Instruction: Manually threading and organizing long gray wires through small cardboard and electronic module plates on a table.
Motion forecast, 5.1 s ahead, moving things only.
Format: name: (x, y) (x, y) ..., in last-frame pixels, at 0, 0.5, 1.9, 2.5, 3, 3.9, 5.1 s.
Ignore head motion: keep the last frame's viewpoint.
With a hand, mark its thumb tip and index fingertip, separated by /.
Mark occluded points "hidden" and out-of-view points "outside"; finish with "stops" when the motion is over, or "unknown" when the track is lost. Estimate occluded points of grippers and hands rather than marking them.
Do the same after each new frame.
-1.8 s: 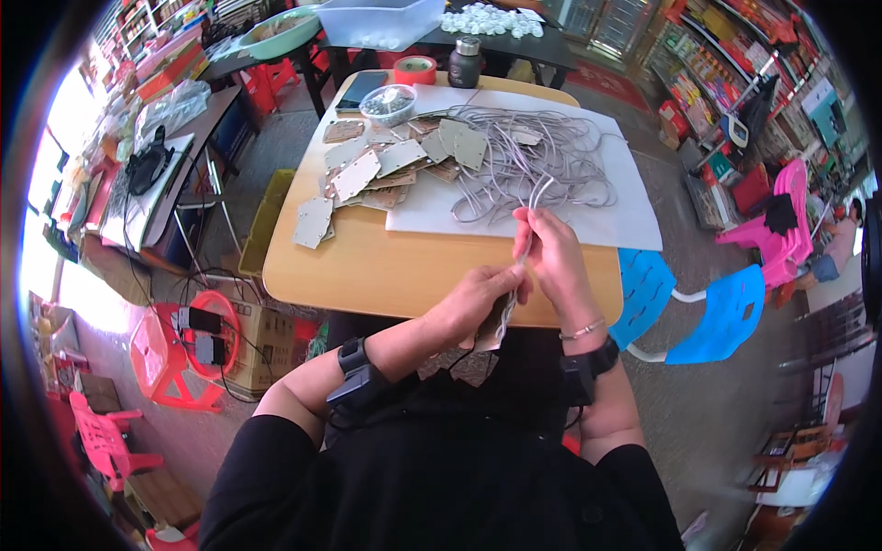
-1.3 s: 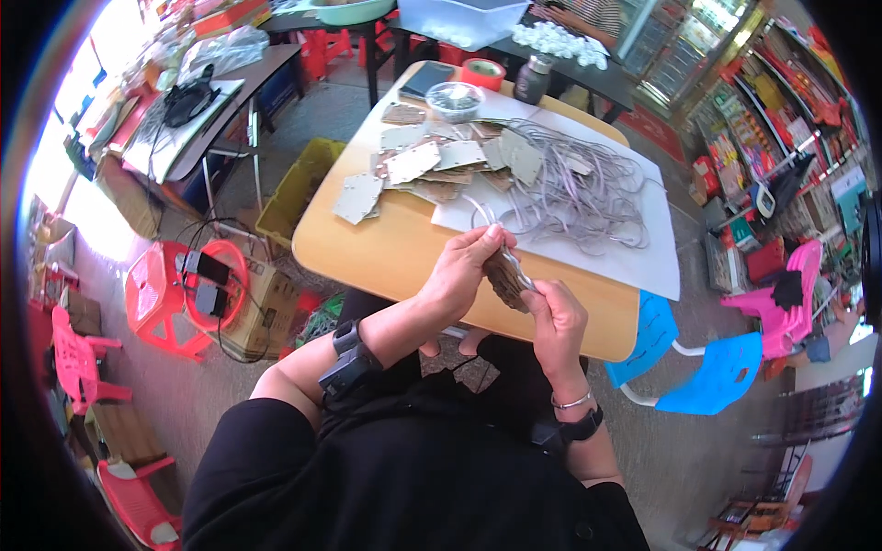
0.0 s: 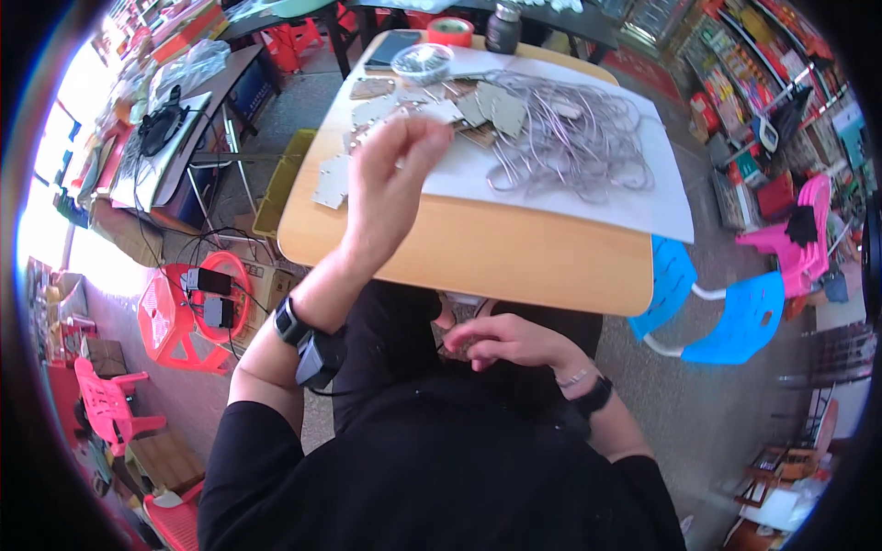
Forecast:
perforated cardboard plate: hidden hidden (477, 215) (500, 179) (508, 205) (389, 125) (466, 152)
long gray cord: hidden hidden hidden hidden (557, 125) (593, 147) (615, 197)
left hand: (439, 141)/(443, 138) (578, 131)/(580, 126) (446, 184)/(474, 192) (489, 173)/(497, 167) (502, 185)/(515, 191) (374, 118)/(382, 103) (458, 145)/(455, 141)
right hand: (477, 353)/(454, 341) (569, 293)/(572, 274) (523, 195)/(521, 176) (520, 228)/(511, 222) (578, 155)/(582, 153) (661, 173)/(661, 173) (616, 217)/(603, 216)

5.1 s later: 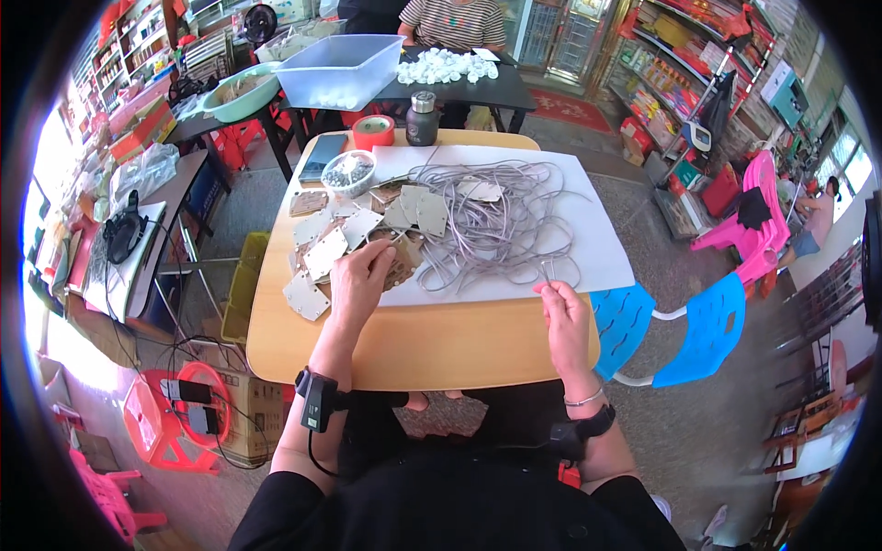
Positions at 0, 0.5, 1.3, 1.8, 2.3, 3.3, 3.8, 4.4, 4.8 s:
perforated cardboard plate: (398, 259) (421, 296) (311, 256) (413, 300) (444, 327) (448, 290) stops
long gray cord: (543, 271) (475, 274) (473, 252) (499, 338) (571, 325) (589, 320) stops
left hand: (390, 254)/(387, 249) (423, 278)/(431, 281) (313, 222)/(320, 225) (412, 252)/(421, 255) (452, 286)/(447, 286) (449, 283)/(446, 280) (454, 292)/(446, 284) stops
right hand: (547, 290)/(535, 292) (492, 281)/(488, 271) (559, 254)/(558, 250) (585, 262)/(580, 238) (457, 280)/(452, 279) (476, 287)/(479, 288) (467, 283)/(474, 288) (464, 285)/(468, 289) (467, 287)/(466, 288)

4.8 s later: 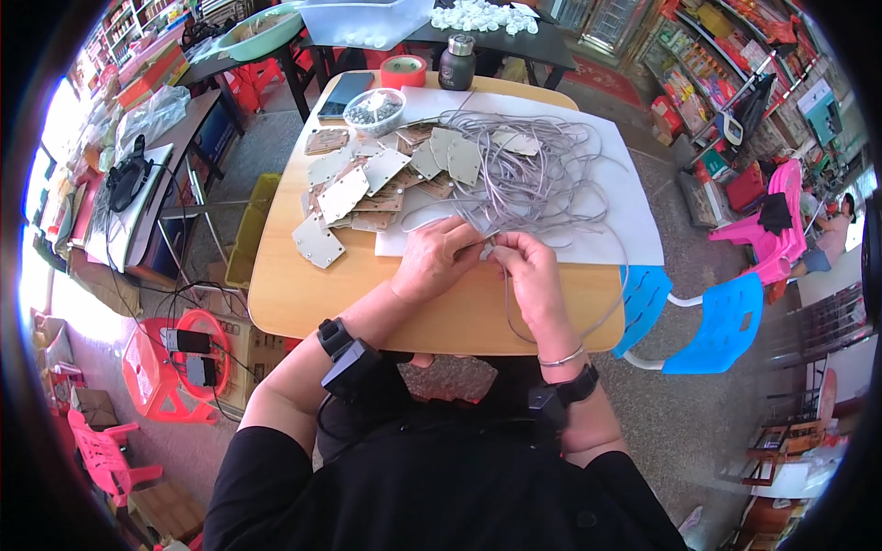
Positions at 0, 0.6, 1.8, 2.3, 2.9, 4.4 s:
perforated cardboard plate: (477, 249) (477, 248) (473, 245) (457, 258) (477, 288) hidden
long gray cord: (619, 296) (620, 300) (608, 293) (580, 283) (550, 272) (519, 300)
left hand: (479, 248)/(476, 242) (479, 247)/(474, 241) (472, 243)/(471, 237) (473, 260)/(470, 250) (477, 288)/(480, 279) unknown
right hand: (496, 244)/(494, 245) (497, 246)/(500, 246) (491, 242)/(491, 244) (486, 237)/(484, 245) (606, 248)/(602, 256) (578, 234)/(585, 240)

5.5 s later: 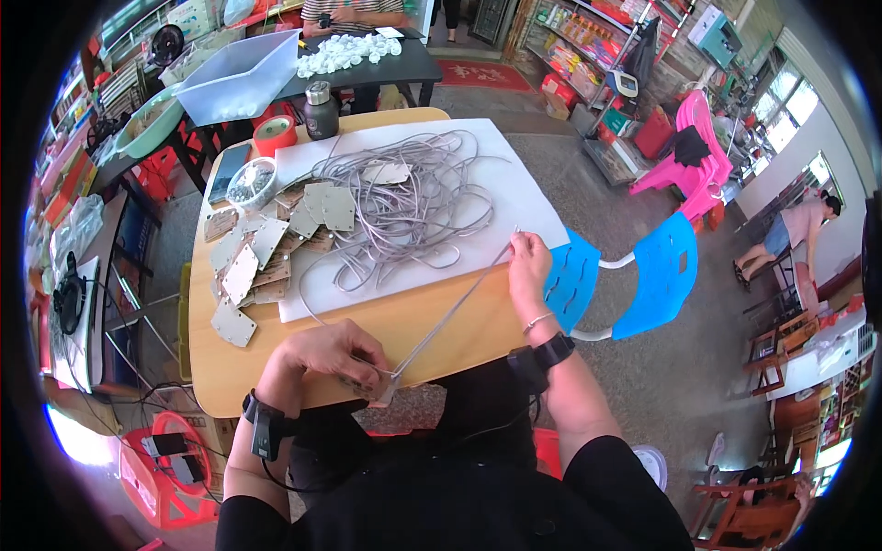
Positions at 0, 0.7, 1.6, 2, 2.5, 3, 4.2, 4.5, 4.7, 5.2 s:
perforated cardboard plate: (372, 384) (376, 304) (388, 309) (384, 308) (371, 313) (371, 306) (383, 296) (382, 295) (382, 299) (380, 313)
long gray cord: (452, 311) (454, 289) (478, 265) (480, 261) (471, 281) (477, 282) (438, 307) (454, 281) (462, 274) (451, 282)
left hand: (375, 383)/(382, 375) (372, 295)/(382, 296) (379, 293)/(388, 297) (364, 279)/(378, 291) (356, 284)/(366, 293) (372, 294)/(373, 297) (357, 288)/(373, 293) (354, 286)/(371, 290) (355, 290)/(370, 293) (355, 302)/(372, 302)
right hand: (516, 233)/(511, 242) (538, 223)/(532, 226) (404, 297)/(407, 291) (402, 293)/(408, 292) (388, 307)/(391, 302) (395, 309)/(402, 307) (443, 250)/(443, 246) (535, 238)/(534, 227) (563, 212)/(557, 206) (481, 196)/(482, 196)

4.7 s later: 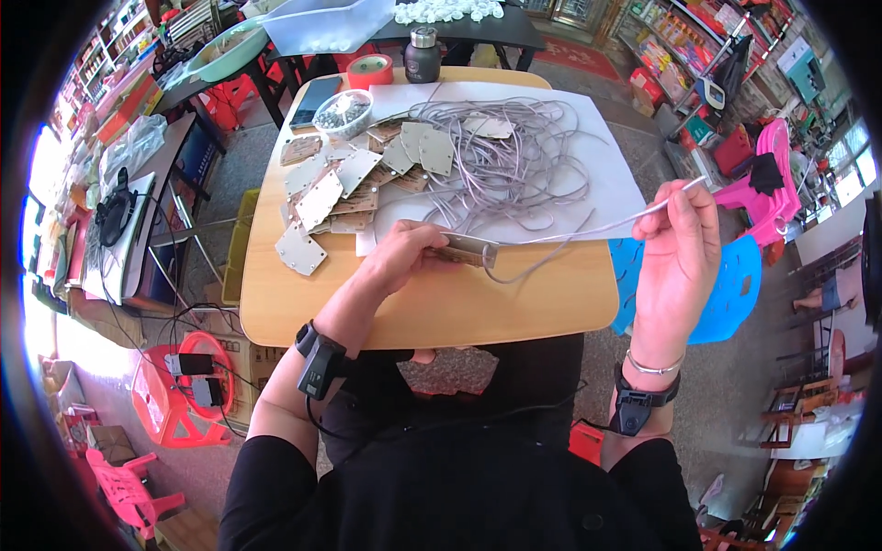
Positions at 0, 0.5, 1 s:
long gray cord: (565, 238) (539, 247) (537, 254)
right hand: (683, 197)/(677, 191) (582, 169)/(582, 169) (589, 218)/(599, 225)

